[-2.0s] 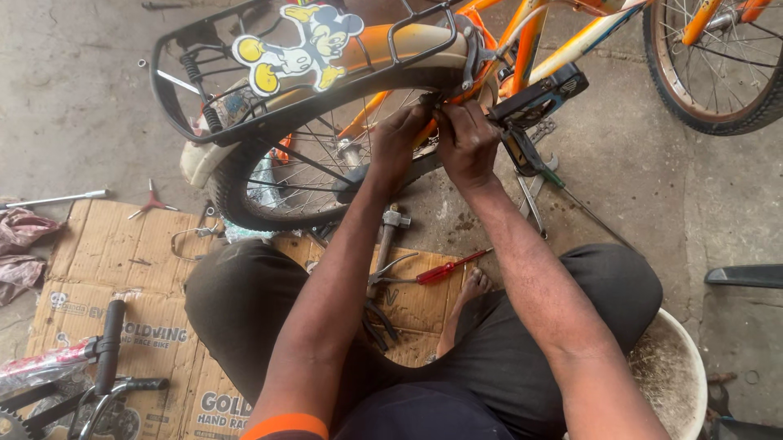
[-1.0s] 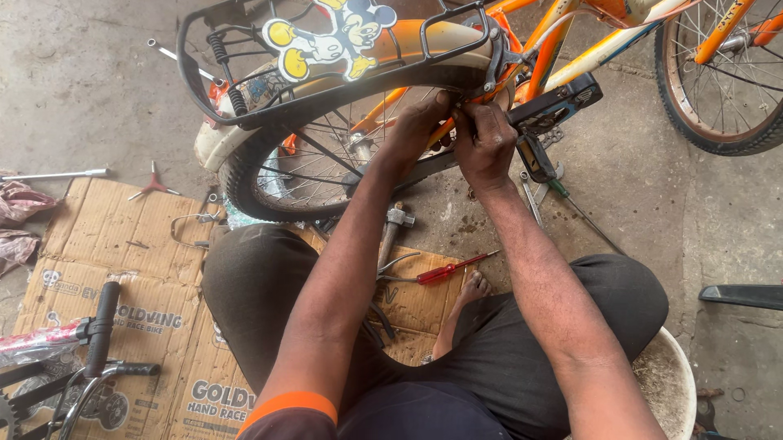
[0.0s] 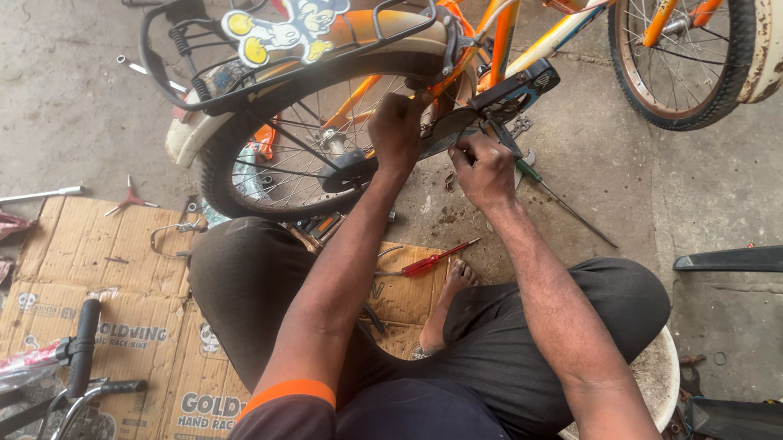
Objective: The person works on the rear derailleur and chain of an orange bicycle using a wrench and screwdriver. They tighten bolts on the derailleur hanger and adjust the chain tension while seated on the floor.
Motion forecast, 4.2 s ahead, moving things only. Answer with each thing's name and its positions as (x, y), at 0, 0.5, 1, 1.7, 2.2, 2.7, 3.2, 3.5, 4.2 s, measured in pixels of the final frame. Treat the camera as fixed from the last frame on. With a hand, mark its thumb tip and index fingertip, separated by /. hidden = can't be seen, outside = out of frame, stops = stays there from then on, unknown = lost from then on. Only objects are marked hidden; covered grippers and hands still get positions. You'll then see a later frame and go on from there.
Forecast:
small metal wrench: (465, 152) (464, 156) (427, 195) (430, 140) (435, 122) (441, 135) (443, 108) (432, 118) (429, 153)
left hand: (425, 96)/(411, 114) (419, 93)/(411, 109) (395, 88)/(414, 90) (399, 91)/(417, 102) (401, 87)/(421, 101) (402, 83)/(421, 107) (403, 81)/(424, 102) (401, 82)/(418, 111) (411, 107)/(405, 112)
right hand: (455, 148)/(461, 147) (448, 163)/(454, 159) (417, 186)/(411, 179) (436, 151)/(421, 150) (438, 134)/(435, 136) (443, 139)/(443, 146) (455, 114)/(460, 112) (444, 129)/(438, 136) (429, 162)/(423, 158)

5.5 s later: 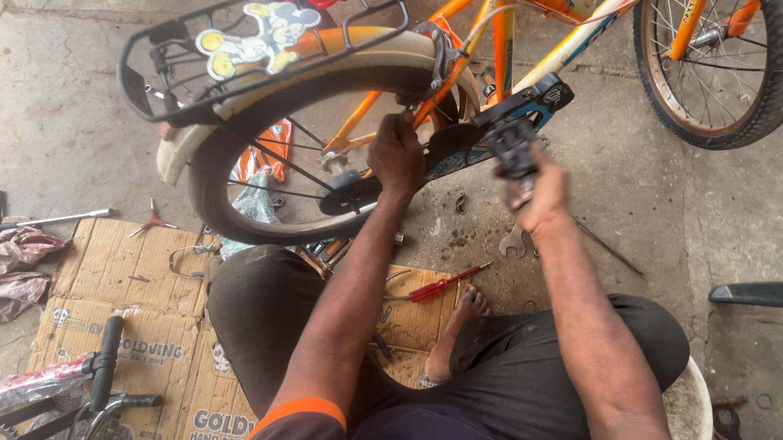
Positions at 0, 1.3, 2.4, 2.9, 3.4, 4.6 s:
orange children's bicycle: (450, 79) (447, 75) (447, 68) (449, 66) (461, 87) (459, 93)
small metal wrench: (526, 186) (610, 99) (568, 161) (541, 163) (454, 140) (440, 126)
left hand: (405, 114)/(405, 125) (405, 107)/(407, 115) (402, 98)/(402, 115) (402, 96)/(401, 112) (391, 108)/(419, 113) (401, 108)/(426, 108)
right hand: (542, 146)/(518, 137) (583, 111)/(604, 103) (549, 171)/(557, 169) (521, 170)/(531, 170) (464, 147)/(461, 142) (453, 123)/(457, 121)

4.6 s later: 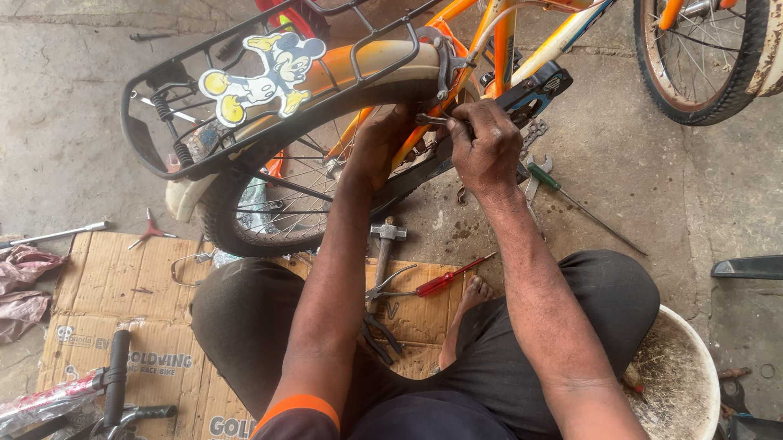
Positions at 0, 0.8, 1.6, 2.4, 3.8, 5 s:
right hand: (453, 117)/(458, 115) (453, 121)/(460, 119) (461, 122)/(467, 123) (453, 122)/(460, 130) (445, 131)/(452, 141) (442, 124)/(446, 138)

